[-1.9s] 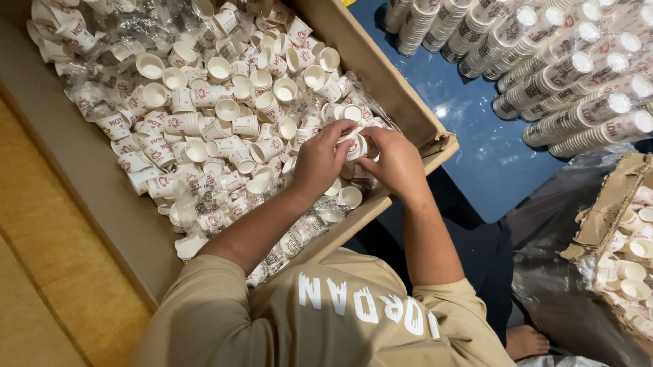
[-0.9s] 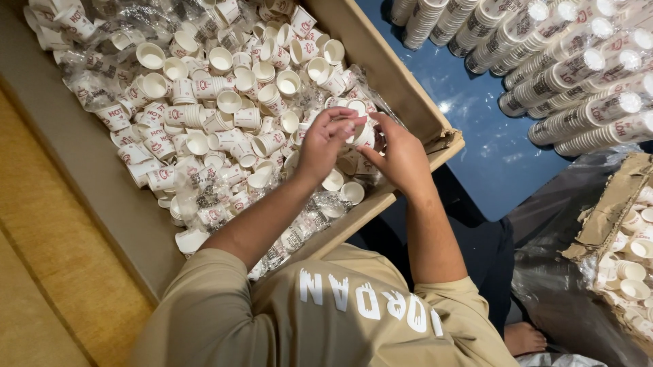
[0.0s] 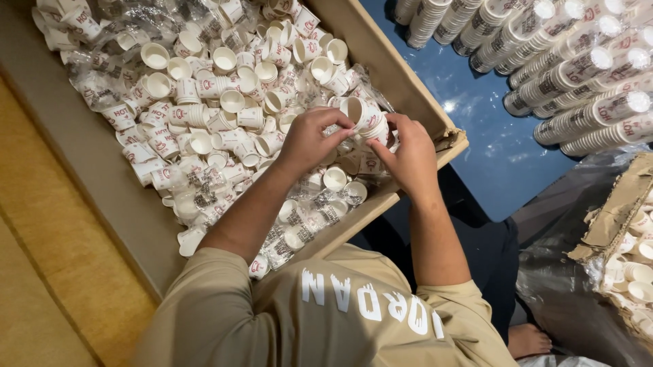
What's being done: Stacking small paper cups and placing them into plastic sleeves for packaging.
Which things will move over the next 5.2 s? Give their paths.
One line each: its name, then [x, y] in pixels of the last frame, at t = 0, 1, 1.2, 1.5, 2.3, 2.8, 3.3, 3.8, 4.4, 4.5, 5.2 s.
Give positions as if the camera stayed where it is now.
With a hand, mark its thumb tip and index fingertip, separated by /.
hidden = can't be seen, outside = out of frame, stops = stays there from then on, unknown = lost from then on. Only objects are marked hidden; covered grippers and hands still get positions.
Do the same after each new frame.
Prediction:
tall stack of white paper cups: [374, 127] [365, 124] [363, 132] [367, 134] [364, 127] [366, 136] [382, 112] [396, 104] [352, 151] [355, 152] [392, 103]
small white paper cup: hidden [330, 103] [354, 127] hidden hidden hidden hidden hidden hidden hidden hidden
small white paper cup: hidden hidden hidden hidden hidden [356, 112] [382, 99] [399, 88] hidden hidden hidden
left hand: [353, 133]/[350, 127] [318, 102]/[317, 85] [350, 130]/[351, 114] [354, 131]/[354, 112] [301, 118]/[307, 107] [348, 122]/[345, 99] [351, 121]/[352, 102] [329, 158]/[334, 133] [354, 121]/[345, 101] [352, 121]/[343, 97] [344, 158]/[338, 158]
right hand: [368, 146]/[383, 119] [367, 148]/[378, 111] [368, 152]/[374, 121] [366, 156]/[364, 113] [367, 151]/[376, 110] [366, 157]/[376, 115] [373, 140]/[398, 94] [383, 130]/[420, 83] [366, 170]/[352, 123] [366, 170]/[350, 123] [376, 132]/[422, 79]

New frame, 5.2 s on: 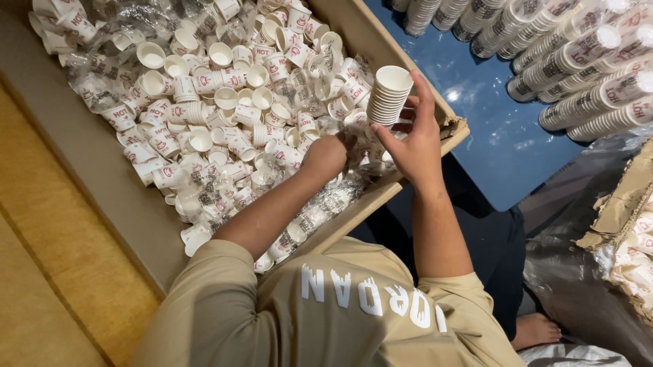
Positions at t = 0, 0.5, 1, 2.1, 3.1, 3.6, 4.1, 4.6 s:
tall stack of white paper cups: [389, 98] [367, 120] [366, 125] [381, 109] [393, 107] [372, 118] [354, 131] [417, 97]
small white paper cup: hidden [340, 103] [363, 118] [383, 94] [398, 92] hidden hidden hidden
short stack of white paper cups: hidden hidden hidden hidden hidden [336, 97] [347, 118] hidden
left hand: [343, 154]/[337, 154] [317, 95]/[323, 96] [340, 120]/[344, 128] [323, 134]/[317, 107] [340, 149]/[340, 137] [346, 118]/[314, 81] [347, 121]/[350, 89] [356, 136]/[351, 134]
right hand: [373, 128]/[418, 72] [369, 144]/[382, 96] [367, 156]/[374, 100] [367, 139]/[402, 79] [371, 135]/[418, 78] [372, 151]/[384, 93] [364, 167]/[365, 104] [389, 132]/[467, 76]

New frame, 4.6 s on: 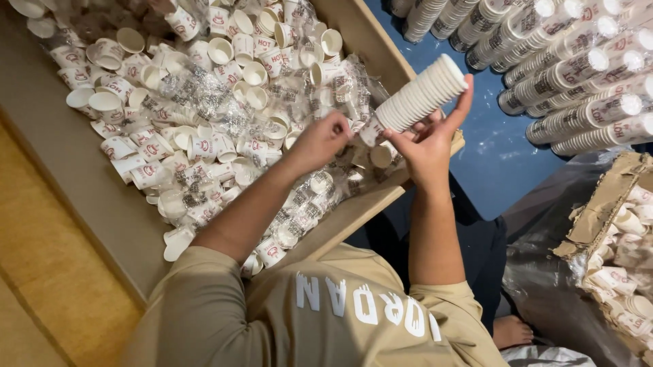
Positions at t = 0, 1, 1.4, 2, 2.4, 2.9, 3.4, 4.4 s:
tall stack of white paper cups: [416, 100] [379, 122] [343, 134] [429, 104] [435, 104] [495, 120] [507, 111] [451, 127]
clear printed plastic sleeve: hidden hidden [353, 94] [353, 94] [353, 87] [368, 133] [367, 143] [356, 156]
small white paper cup: hidden [324, 92] [335, 110] hidden hidden hidden hidden hidden
left hand: [351, 136]/[346, 133] [321, 112]/[315, 110] [336, 133]/[344, 117] [348, 139]/[351, 113] [339, 113]/[334, 86] [349, 142]/[359, 107] [350, 140]/[358, 100] [370, 171]/[354, 108]
right hand: [386, 134]/[467, 82] [368, 159]/[408, 89] [354, 177]/[363, 112] [396, 134]/[447, 100] [400, 134]/[457, 102] [430, 130]/[524, 122] [437, 134]/[538, 122] [400, 164]/[464, 115]

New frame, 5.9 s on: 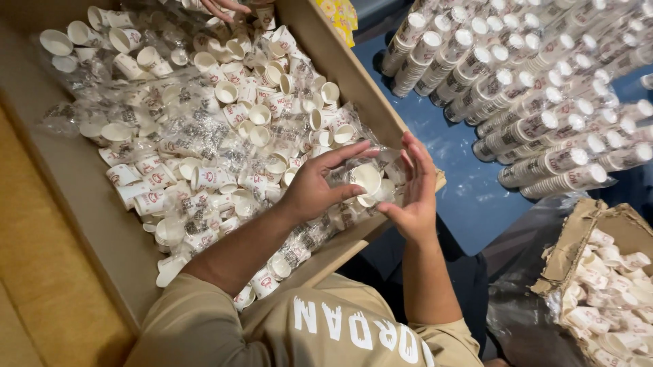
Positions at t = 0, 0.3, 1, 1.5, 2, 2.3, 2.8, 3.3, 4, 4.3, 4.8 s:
tall stack of white paper cups: [367, 183] [375, 197] [367, 211] [355, 205] [366, 200] [371, 204] [336, 173] [453, 198] [558, 130] [551, 141] [551, 141]
clear printed plastic sleeve: [375, 178] [369, 189] [360, 202] [349, 200] [359, 198] [365, 202] [334, 173] [450, 198] [556, 130] [551, 141] [551, 141]
left hand: [364, 194]/[368, 143] [360, 188]/[369, 152] [359, 178]/[359, 179] [345, 156]/[343, 151] [339, 152]/[344, 163] [342, 165]/[347, 168] [299, 124]/[315, 126] [326, 128]/[344, 144] [327, 138]/[334, 141] [319, 120]/[313, 103] [343, 160]/[337, 127]
right hand: [378, 208]/[409, 146] [378, 177]/[383, 174] [380, 168]/[386, 157] [453, 184]/[482, 166] [359, 206]/[359, 183] [351, 198]/[359, 186] [364, 186]/[357, 156] [385, 186]/[412, 158] [489, 136]/[524, 145] [498, 157]/[548, 164] [399, 155]/[427, 132]

